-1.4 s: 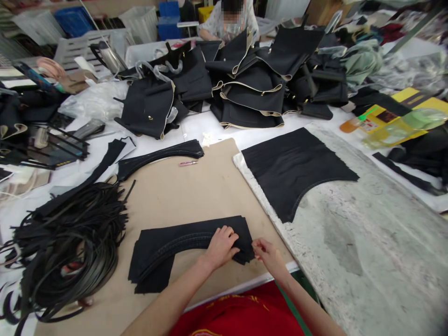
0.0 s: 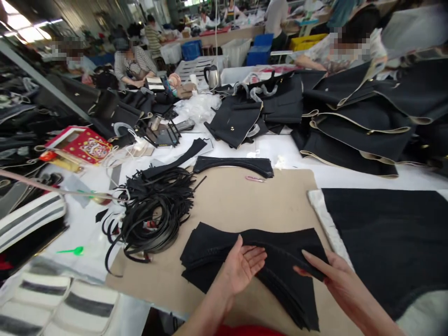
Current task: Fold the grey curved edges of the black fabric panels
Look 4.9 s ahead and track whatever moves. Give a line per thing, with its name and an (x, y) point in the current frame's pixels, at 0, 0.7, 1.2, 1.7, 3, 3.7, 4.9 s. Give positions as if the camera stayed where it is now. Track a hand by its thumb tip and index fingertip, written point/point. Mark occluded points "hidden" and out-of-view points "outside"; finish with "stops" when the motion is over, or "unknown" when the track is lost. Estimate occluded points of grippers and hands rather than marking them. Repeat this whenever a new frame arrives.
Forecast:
black fabric panel with curved grey edge: (255, 243) (249, 203) (250, 202) (250, 202) (250, 202) (250, 202) hidden
black fabric panel with curved grey edge: hidden (248, 247) (248, 247) (245, 247) (264, 231) (253, 230) (254, 207)
left hand: (238, 236)/(253, 249) (208, 216)/(205, 214) (251, 261)/(255, 259) (265, 268)/(267, 260) (203, 228)/(202, 223) (205, 219)/(203, 220) (204, 209)/(203, 212)
right hand: (303, 251)/(296, 251) (297, 223)/(300, 220) (280, 278)/(275, 274) (282, 270)/(276, 273) (313, 252)/(309, 255) (305, 240)/(307, 245) (294, 223)/(298, 228)

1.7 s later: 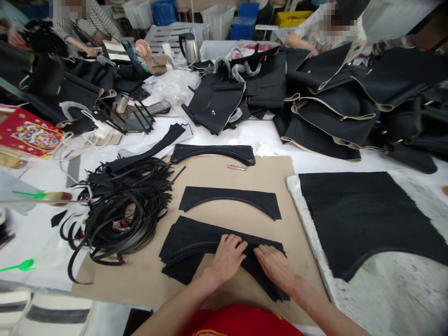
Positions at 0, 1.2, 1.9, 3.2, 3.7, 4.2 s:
black fabric panel with curved grey edge: (227, 237) (244, 221) (234, 220) (235, 195) (229, 193) (232, 191)
left hand: (246, 255)/(248, 248) (182, 222)/(182, 218) (184, 214)/(182, 214) (185, 202)/(183, 205) (185, 200)/(183, 202) (200, 199)/(200, 192)
right hand: (262, 255)/(256, 258) (290, 238)/(286, 240) (283, 226)/(285, 230) (273, 209)/(277, 213) stops

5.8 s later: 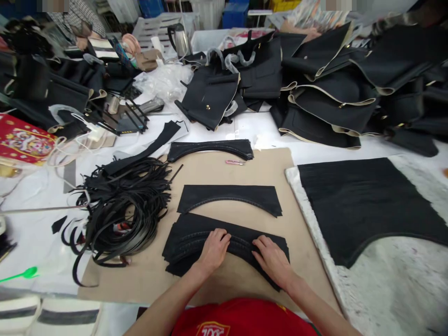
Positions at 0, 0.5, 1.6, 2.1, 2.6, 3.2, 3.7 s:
black fabric panel with curved grey edge: (228, 234) (229, 234) (233, 229) (247, 231) (235, 196) (229, 196) (229, 195)
left hand: (228, 243)/(233, 238) (234, 244)/(238, 239) (221, 223)/(235, 228) (188, 228)/(186, 228) (189, 204)/(185, 205) (185, 207)/(180, 211) (183, 205)/(179, 209)
right hand: (258, 249)/(254, 246) (258, 248)/(254, 250) (263, 240)/(263, 241) (288, 243)/(287, 245) (273, 206)/(271, 204) (274, 203)/(275, 206) (274, 202)/(279, 209)

